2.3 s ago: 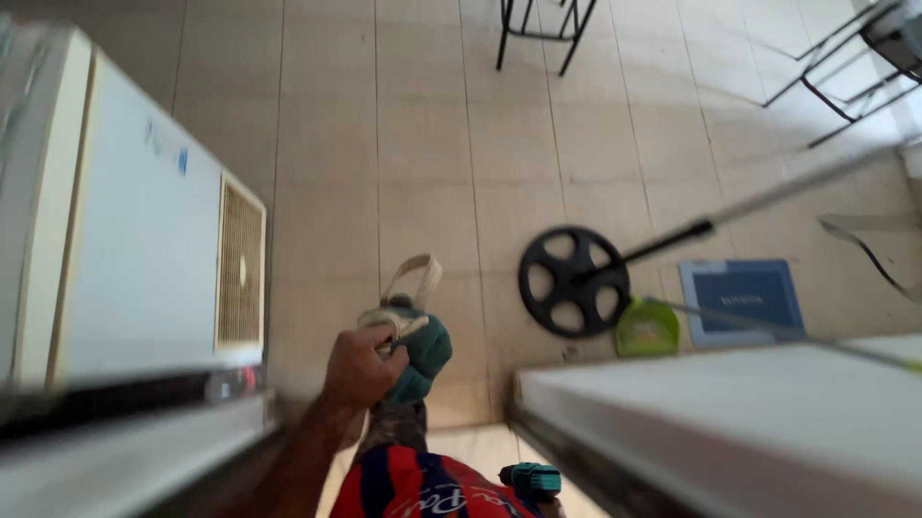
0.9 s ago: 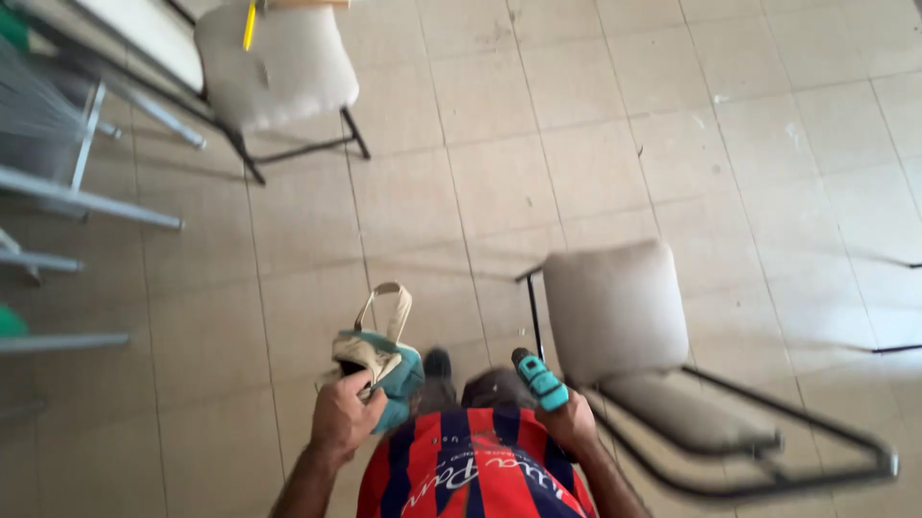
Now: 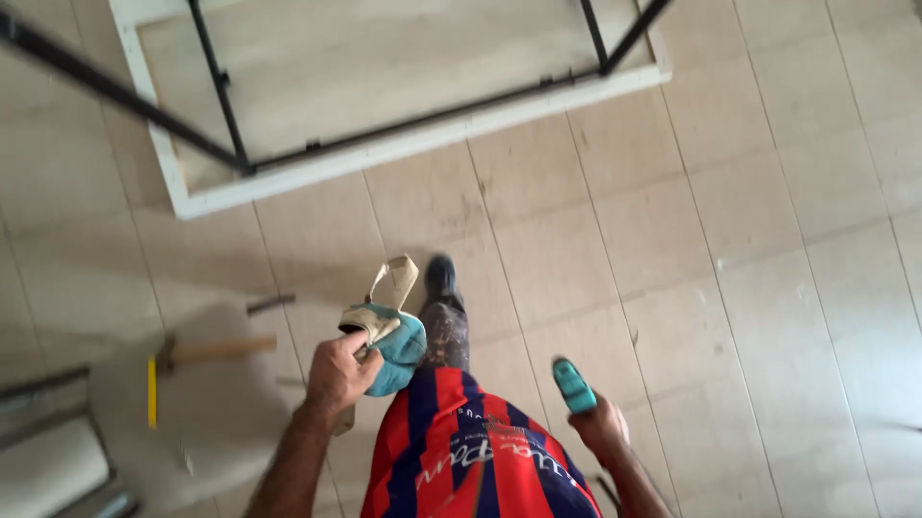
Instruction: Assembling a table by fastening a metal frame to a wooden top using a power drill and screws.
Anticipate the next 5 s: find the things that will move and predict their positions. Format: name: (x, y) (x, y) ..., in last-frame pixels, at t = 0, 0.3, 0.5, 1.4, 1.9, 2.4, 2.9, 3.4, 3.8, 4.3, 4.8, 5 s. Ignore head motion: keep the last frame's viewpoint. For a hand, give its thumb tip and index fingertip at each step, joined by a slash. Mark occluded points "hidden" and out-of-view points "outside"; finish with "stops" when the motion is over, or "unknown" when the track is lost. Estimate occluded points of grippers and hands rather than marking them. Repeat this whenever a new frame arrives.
teal and beige canvas tool bag: (386, 342) (382, 141) (391, 28) (421, 60) (427, 82) (427, 84) (427, 84) (427, 84) (427, 84) (427, 84) hidden hidden
teal cordless drill: (573, 386) (594, 257) (583, 182) (473, 111) (473, 97) (472, 105) (473, 111) (474, 66) (497, 63) (564, 62) (581, 73) (578, 64)
long brass screw: hidden hidden hidden hidden hidden hidden (426, 66) (418, 78) (445, 81) (530, 97) (546, 82) (552, 76)
left hand: (373, 351)/(362, 358) (380, 168)/(380, 157) (384, 54)/(374, 59) (439, 94)/(434, 87) (418, 92)/(418, 89) (421, 107)/(422, 107) (424, 72)/(426, 68) (424, 73)/(427, 80) (449, 79)/(453, 79) (532, 95)/(541, 95) (556, 87)/(562, 87) (557, 76)/(560, 76)
right hand: (577, 421)/(580, 414) (596, 281)/(600, 278) (586, 197)/(590, 195) (466, 117)/(471, 122) (467, 106)/(471, 106) (468, 113)/(474, 111) (466, 117)/(472, 117) (466, 75)/(464, 73) (491, 73)/(491, 70) (568, 62)/(564, 58) (583, 71)/(582, 69) (583, 60)/(577, 62)

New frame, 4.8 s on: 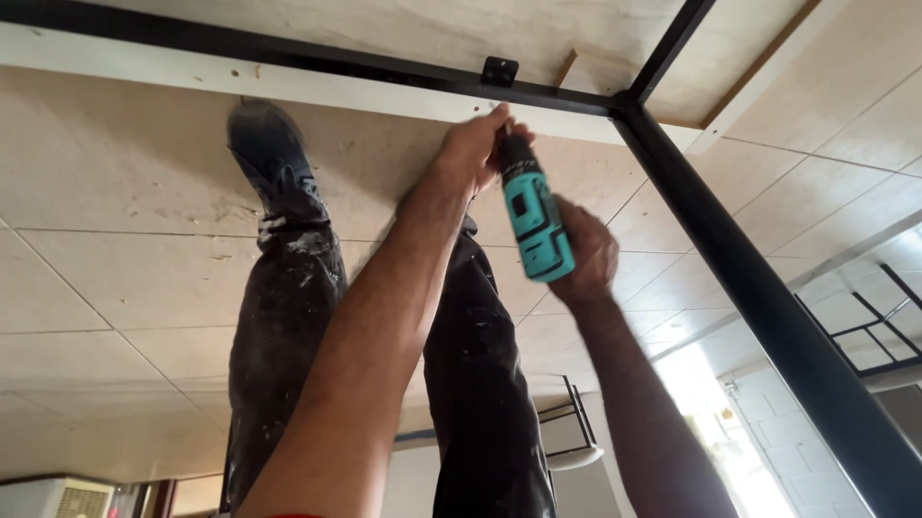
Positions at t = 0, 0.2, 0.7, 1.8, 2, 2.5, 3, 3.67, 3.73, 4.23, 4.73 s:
teal cordless drill: (533, 216) (549, 180) (551, 143) (542, 144) (543, 144) (542, 142) (543, 142) (541, 147) (544, 150) (543, 154) outside
long brass screw: (482, 106) (512, 76) (507, 64) (509, 63) (510, 62) (510, 61) (511, 62) (507, 66) (500, 60) (435, 10) outside
left hand: (505, 100)/(514, 114) (519, 91)/(526, 94) (516, 74)/(521, 78) (553, 89)/(534, 76) (554, 87)/(534, 72) (553, 84)/(534, 71) (553, 87)/(533, 72) (554, 91)/(540, 78) (550, 88)/(548, 87) (521, 76)/(500, 91) outside
right hand: (536, 221)/(545, 199) (559, 193)/(556, 163) (559, 164)/(551, 137) (555, 159)/(556, 151) (557, 158)/(557, 149) (560, 159)/(558, 148) (559, 158)/(557, 148) (557, 159)/(557, 150) (558, 160)/(558, 150) (550, 175)/(555, 153) (550, 32)/(555, 5)

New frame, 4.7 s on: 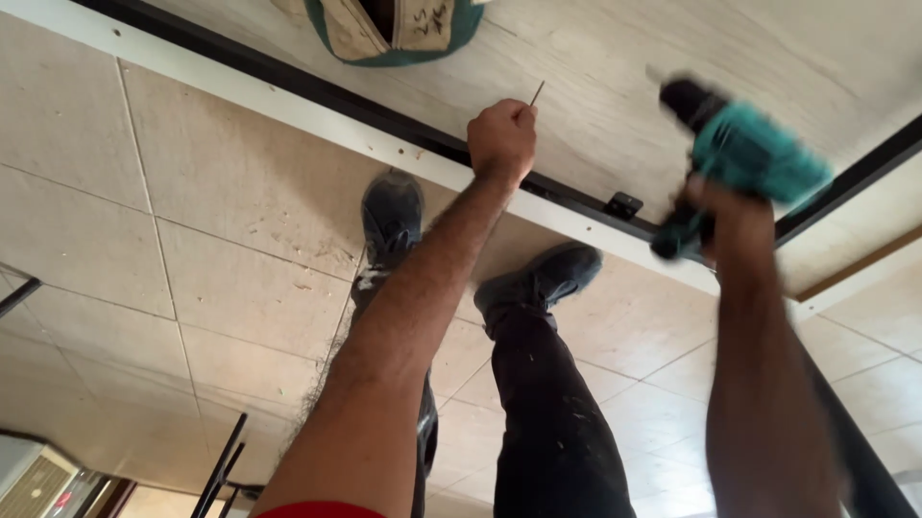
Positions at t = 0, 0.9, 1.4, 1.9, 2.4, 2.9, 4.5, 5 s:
teal and beige canvas tool bag: (392, 24) outside outside outside outside outside outside outside
teal cordless drill: (749, 151) (707, 20) stops
long brass screw: (537, 94) (503, 60) stops
left hand: (533, 108)/(532, 123) outside outside outside outside outside outside unknown
right hand: (690, 194)/(697, 173) (558, 51)/(556, 99) (561, 67)/(562, 107) (557, 50)/(554, 91) outside outside outside unknown

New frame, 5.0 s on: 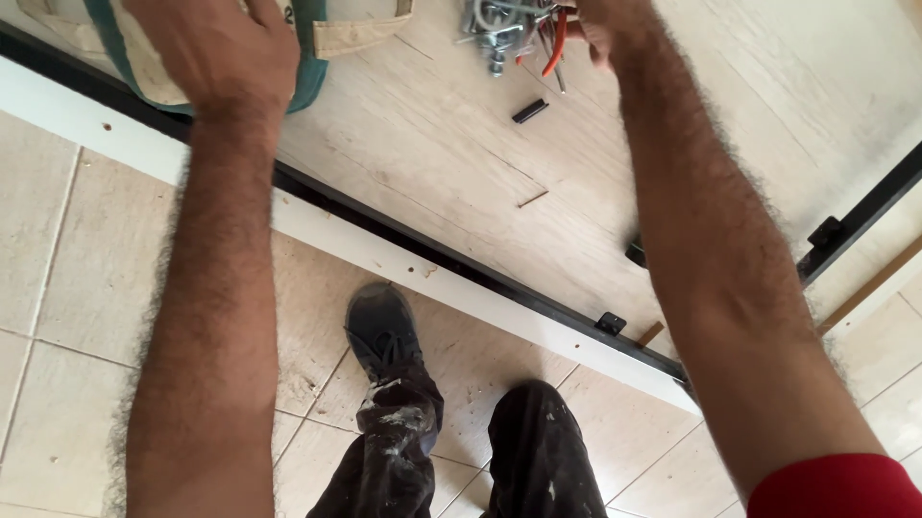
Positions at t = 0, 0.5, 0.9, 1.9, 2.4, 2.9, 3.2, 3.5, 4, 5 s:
teal and beige canvas tool bag: (235, 45) (204, 32) (204, 32) (204, 32) hidden hidden hidden hidden hidden hidden
teal cordless drill: (637, 250) (637, 250) (637, 250) (637, 250) (637, 250) (637, 250) (637, 250) (637, 250) (637, 250) (715, 234)
bunch of metal bolts and hardware: (541, 49) (514, 43) (504, 42) hidden hidden hidden hidden hidden hidden hidden
orange-handled pliers: hidden (570, 45) (600, 49) hidden hidden hidden hidden hidden hidden hidden
small thin screw: hidden hidden hidden hidden (631, 334) (619, 327) (615, 330) (644, 348) (621, 329) hidden

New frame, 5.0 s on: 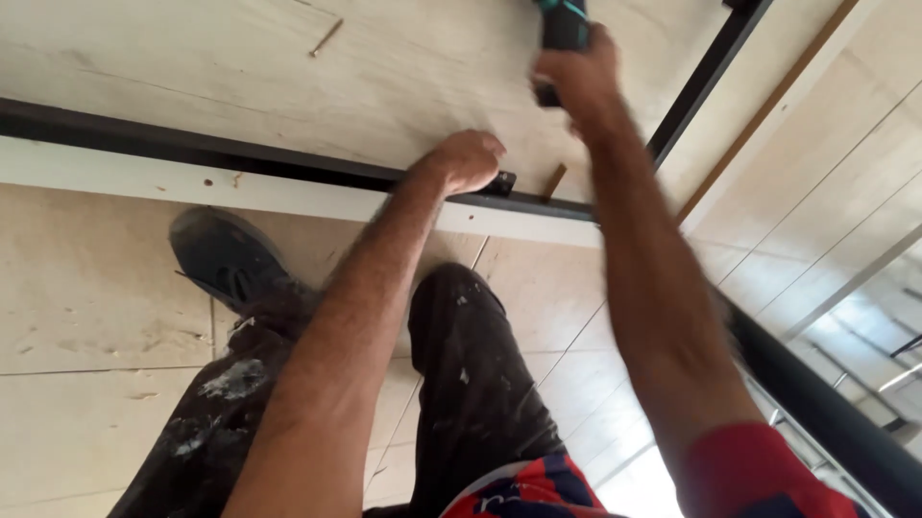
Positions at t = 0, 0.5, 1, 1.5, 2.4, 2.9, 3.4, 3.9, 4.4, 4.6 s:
teal cordless drill: (565, 22) (621, 214) (568, 249) (545, 240) (556, 242) (553, 247) (572, 242) (580, 235) (581, 246) (629, 195)
left hand: (483, 167)/(507, 161) (504, 162)/(514, 168) (514, 164)/(509, 160) (510, 159)/(507, 161) (508, 161)/(510, 165) (509, 162)/(509, 167) (512, 162)/(513, 162) (512, 162)/(514, 163) (509, 171)/(500, 166) (504, 163)/(499, 160)
right hand: (542, 76)/(565, 47) (571, 244)/(585, 243) (568, 268)/(583, 283) (549, 265)/(564, 269) (559, 265)/(569, 263) (559, 261)/(577, 272) (572, 266)/(586, 270) (578, 264)/(587, 277) (573, 269)/(568, 226) (597, 234)/(602, 214)

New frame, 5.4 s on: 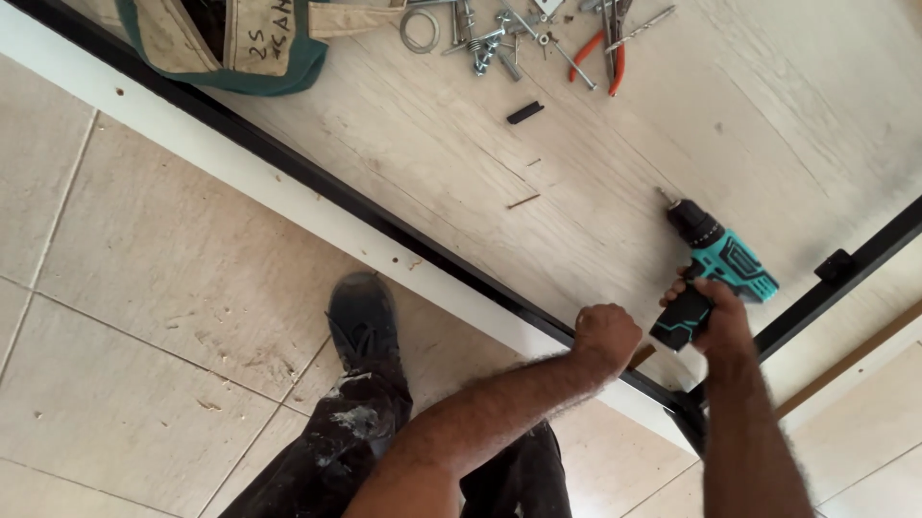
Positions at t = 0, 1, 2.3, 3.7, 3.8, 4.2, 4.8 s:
small thin screw: hidden (563, 252) (563, 252) (563, 252) (563, 252) (573, 272) (610, 300)
small metal washer: hidden hidden hidden (519, 189) (519, 189) (518, 199) (586, 289)
left hand: (611, 343)/(613, 350) (500, 70)/(477, 88) (405, 95)/(406, 101) (490, 167)/(496, 160) (508, 189)/(507, 182) (499, 198)/(510, 192) (581, 285)/(579, 290)
right hand: (697, 280)/(681, 273) (586, 251)/(585, 247) (475, 38)/(475, 19) (572, 254)/(579, 239) (561, 263)/(572, 248) (575, 281)/(569, 260) (608, 303)/(612, 300)

